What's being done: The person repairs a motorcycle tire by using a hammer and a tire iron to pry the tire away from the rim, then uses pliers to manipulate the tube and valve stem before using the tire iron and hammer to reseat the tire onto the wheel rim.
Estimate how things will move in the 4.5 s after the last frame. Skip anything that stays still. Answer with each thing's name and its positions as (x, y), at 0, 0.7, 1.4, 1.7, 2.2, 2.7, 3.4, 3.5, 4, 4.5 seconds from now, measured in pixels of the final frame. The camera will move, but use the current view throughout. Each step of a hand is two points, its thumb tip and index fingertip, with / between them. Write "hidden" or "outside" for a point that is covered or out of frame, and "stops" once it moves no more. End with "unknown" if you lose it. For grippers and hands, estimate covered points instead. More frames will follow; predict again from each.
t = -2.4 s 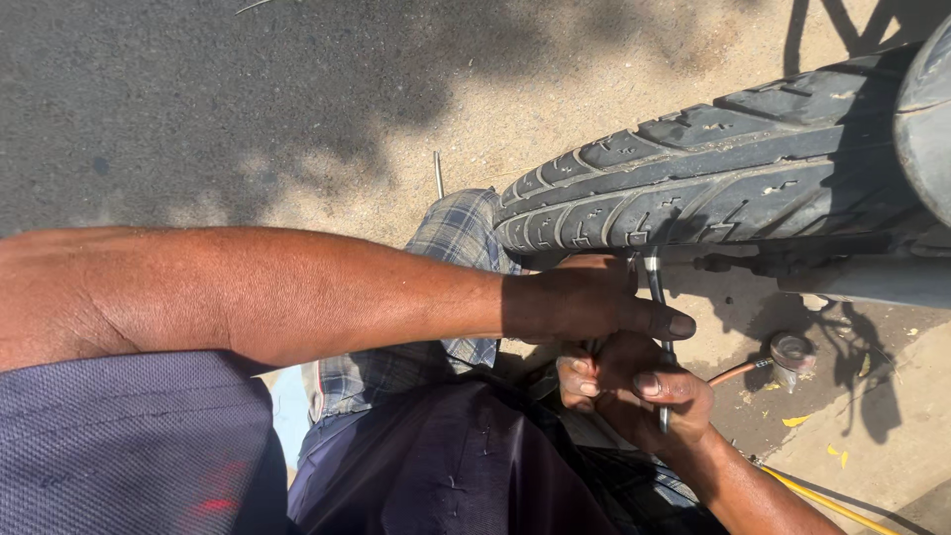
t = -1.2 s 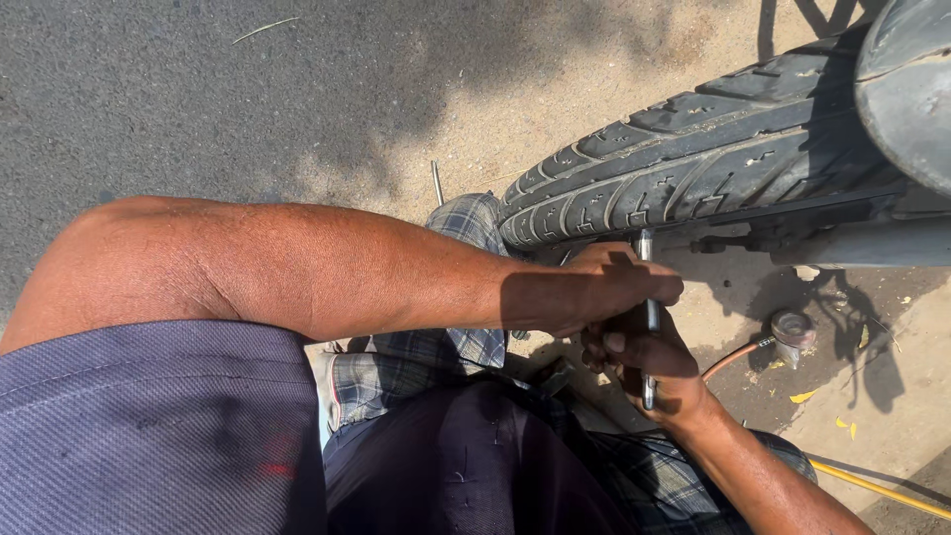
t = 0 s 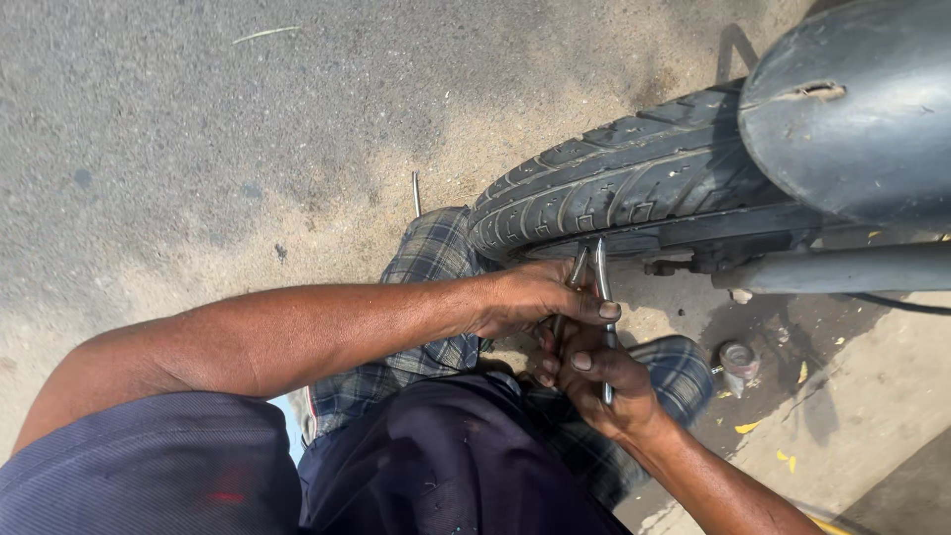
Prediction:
silver metal pliers: (596, 297) (599, 292) (604, 289) (585, 283) (592, 281) (589, 273) (595, 295) (594, 300) (540, 330) (470, 311)
motorcycle front wheel with black tire: (654, 193) (654, 193) (654, 193) (654, 193) (654, 193) (654, 193) (653, 193) (650, 200) (673, 202) (724, 281)
left hand: (612, 310)/(598, 315) (625, 317)/(586, 312) (624, 312)/(575, 319) (607, 289)/(586, 276) (619, 290)/(593, 272) (614, 300)/(583, 303) (551, 251)/(533, 142) (554, 248)/(559, 121) (552, 234)/(596, 129) (609, 304)/(617, 209)
right hand: (581, 360)/(552, 331) (585, 359)/(539, 315) (577, 352)/(535, 319) (561, 350)/(543, 296) (563, 324)/(562, 303) (554, 335)/(559, 311) (566, 341)/(568, 274) (572, 350)/(566, 279) (535, 354)/(528, 327) (470, 318)/(475, 320)

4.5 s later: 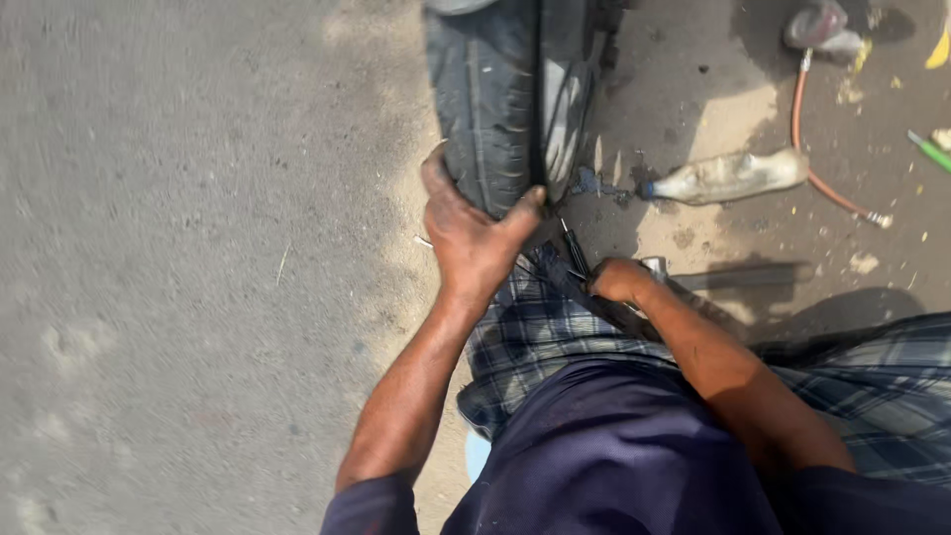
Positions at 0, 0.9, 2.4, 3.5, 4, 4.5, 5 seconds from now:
steel-headed hammer: (713, 276) (713, 276) (682, 272) (679, 273) (697, 270) (709, 329) (653, 416)
green-handled screwdriver: (572, 245) (677, 214) (649, 261) stops
red-handled flat screwdriver (pry tool): hidden (613, 276) (596, 335) (596, 264) (533, 222) (450, 189) (443, 183)
motorcycle front wheel with black tire: (513, 97) outside stops
left hand: (531, 193)/(450, 144) (601, 308)/(578, 235) (606, 316)/(615, 282) (647, 308)/(629, 268) (595, 255)/(550, 222) (519, 186)/(465, 173) (510, 154)/(463, 152)
right hand: (592, 284)/(602, 280) (654, 235)/(652, 223) (675, 283)/(688, 258) (670, 277)/(666, 261) (668, 276)/(675, 261) (665, 370)/(669, 302) (583, 399)/(536, 376)

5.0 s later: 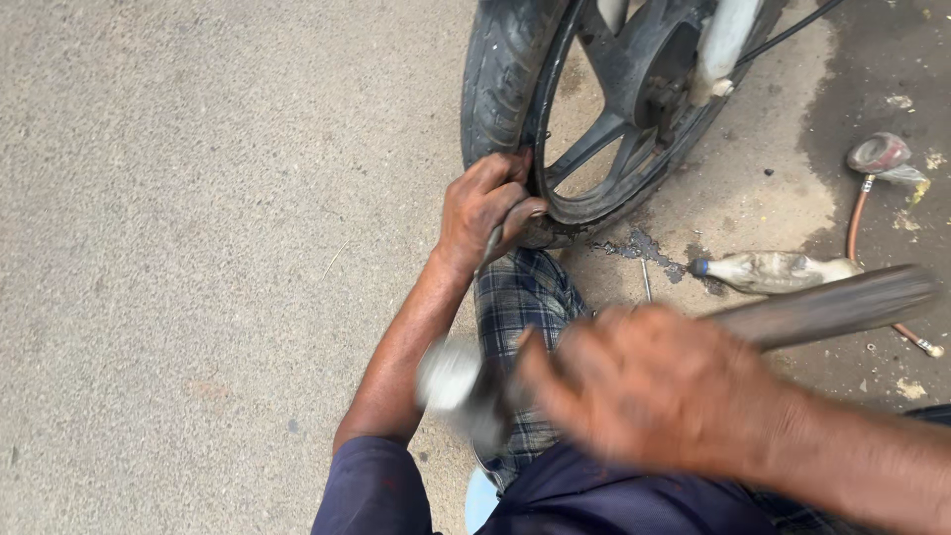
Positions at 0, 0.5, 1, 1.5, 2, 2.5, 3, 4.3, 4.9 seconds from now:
steel-headed hammer: (609, 364) (630, 351) (558, 417) (589, 289) (623, 349) (637, 353) (636, 355) (631, 279) (533, 408)
red-handled flat screwdriver (pry tool): (502, 220) (503, 213) (502, 211) (504, 223) (506, 218) (513, 226) (520, 235) (522, 202) (512, 208)
left hand: (555, 207)/(521, 202) (547, 203)/(515, 198) (549, 194)/(521, 192) (548, 200)/(516, 201) (537, 225)/(521, 204) (533, 212)/(535, 198) (548, 236)/(558, 227) (544, 212)/(556, 204) (543, 199)/(563, 195)
right hand: (572, 378)/(537, 341) (601, 359)/(563, 318) (539, 371)/(502, 339) (554, 321)/(517, 288) (595, 365)/(567, 314) (613, 373)/(588, 314) (609, 373)/(588, 324) (613, 292)/(557, 260) (524, 411)/(473, 384)

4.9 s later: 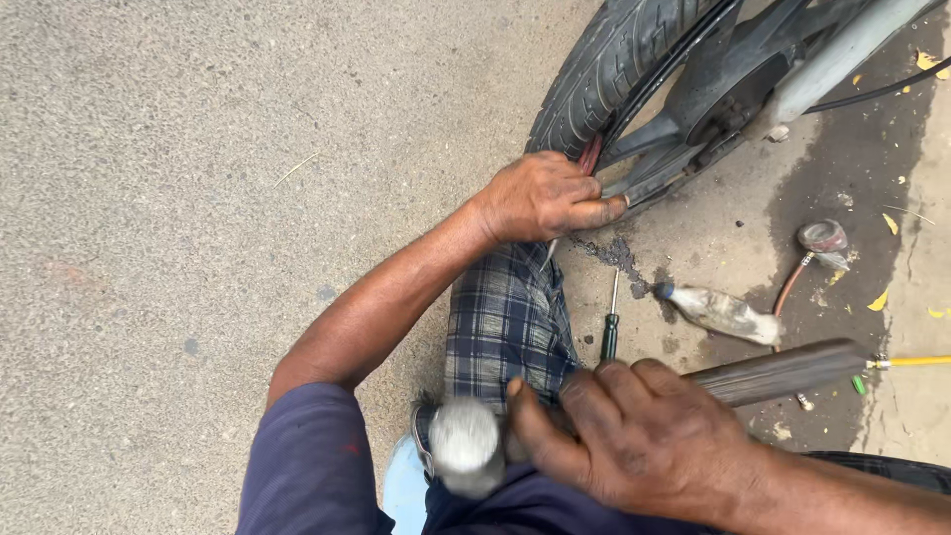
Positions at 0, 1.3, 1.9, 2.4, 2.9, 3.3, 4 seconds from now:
steel-headed hammer: (594, 413) (586, 243) (680, 196) (721, 285) (765, 379) (729, 444) (742, 347)
red-handled flat screwdriver (pry tool): (569, 201) hidden hidden (518, 227) (563, 206) (562, 213) (563, 221)
left hand: (601, 203)/(633, 206) (614, 181)/(632, 166) (602, 184)/(614, 182) (563, 188)/(568, 194) (583, 198)/(607, 182) (583, 210)/(604, 193) (589, 209)/(614, 195)
right hand: (573, 413)/(534, 373) (638, 230)/(641, 214) (643, 168)/(610, 124) unknown

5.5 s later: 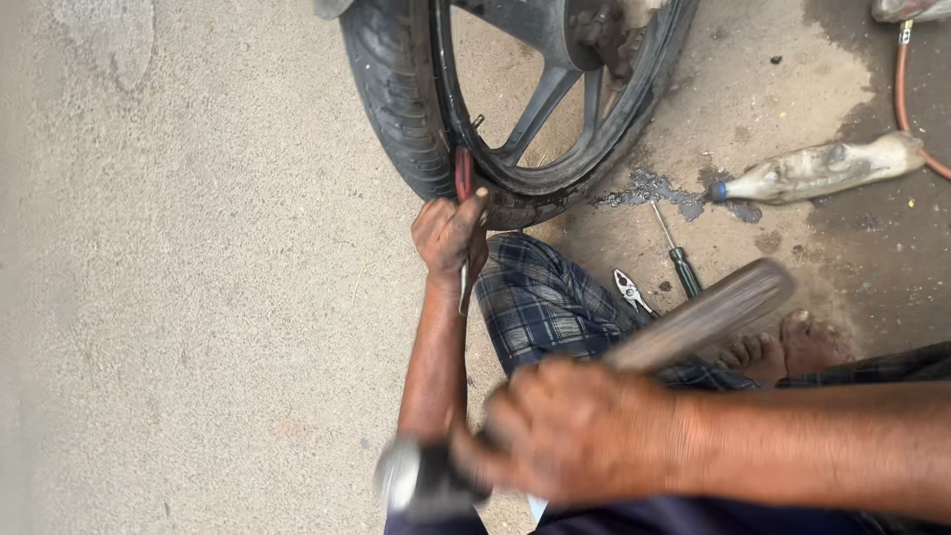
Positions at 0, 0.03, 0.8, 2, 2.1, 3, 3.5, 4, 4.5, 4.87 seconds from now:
silver metal pliers: (630, 293) (630, 293) (630, 293) (630, 293) (605, 311) (447, 187) (371, 160) (388, 223) (419, 248) (428, 245)
steel-headed hammer: (535, 404) (522, 437) (789, 299) (812, 324) stops
red-handled flat screwdriver (pry tool): (464, 227) (463, 228) (465, 365) hidden hidden hidden hidden (470, 329) stops
motorcycle front wheel with black tire: (505, 82) (505, 82) (505, 82) (457, 202) (459, 203) (435, 186) stops
left hand: (480, 200)/(485, 197) (482, 198)/(485, 196) (474, 345)/(468, 343) (363, 218)/(387, 175) (359, 219)/(368, 177) (526, 257)/(545, 244) (504, 234)/(512, 223) (517, 220)/(536, 210) (532, 225)/(559, 223) (528, 210)/(560, 217)
right hand: (503, 443)/(464, 414) (499, 466)/(461, 439) (766, 307)/(765, 281) (664, 339)/(660, 327) (657, 340)/(659, 330) (557, 331)/(550, 317) (521, 292)/(513, 268) (532, 276)/(540, 269) (546, 278)/(566, 276) (544, 281)/(570, 271)

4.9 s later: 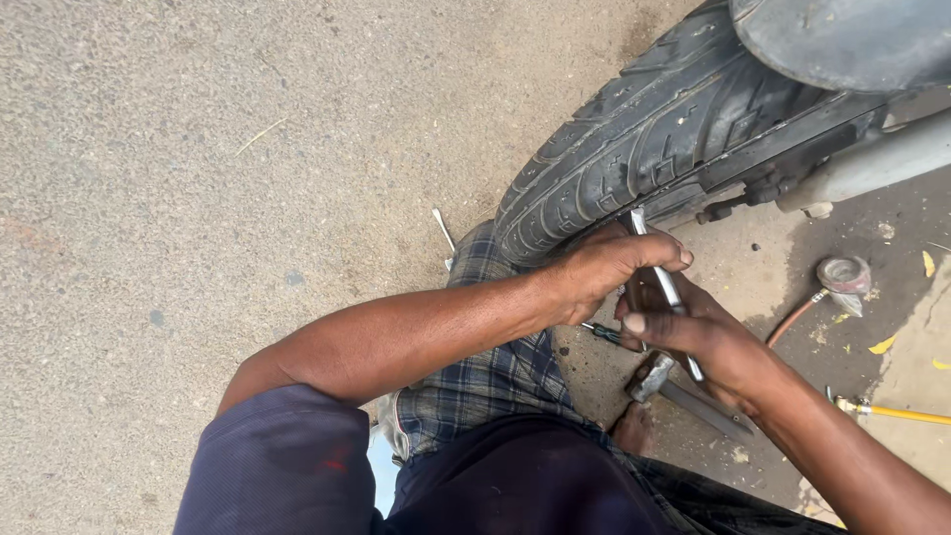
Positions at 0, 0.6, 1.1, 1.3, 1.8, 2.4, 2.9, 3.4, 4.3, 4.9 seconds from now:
silver metal pliers: (661, 279) (657, 281) (655, 276) (658, 273) (647, 273) (600, 269) (598, 305) (611, 304) (603, 309) (601, 311)
left hand: (685, 254)/(687, 274) (680, 267)/(680, 275) (672, 244)/(671, 227) (684, 237)/(682, 256) (645, 230)/(673, 232) (579, 233)/(600, 218) (577, 247)/(596, 246) (596, 234)/(613, 242) (599, 317)/(624, 285) (619, 335)/(591, 314)
right hand: (634, 326)/(629, 309) (642, 325)/(636, 317) (634, 306)/(626, 287) (639, 301)/(626, 283) (652, 311)/(688, 254) (608, 305)/(637, 299) (600, 352)/(589, 332) (609, 362)/(590, 351) (602, 378)/(583, 362) (598, 385)/(566, 370)

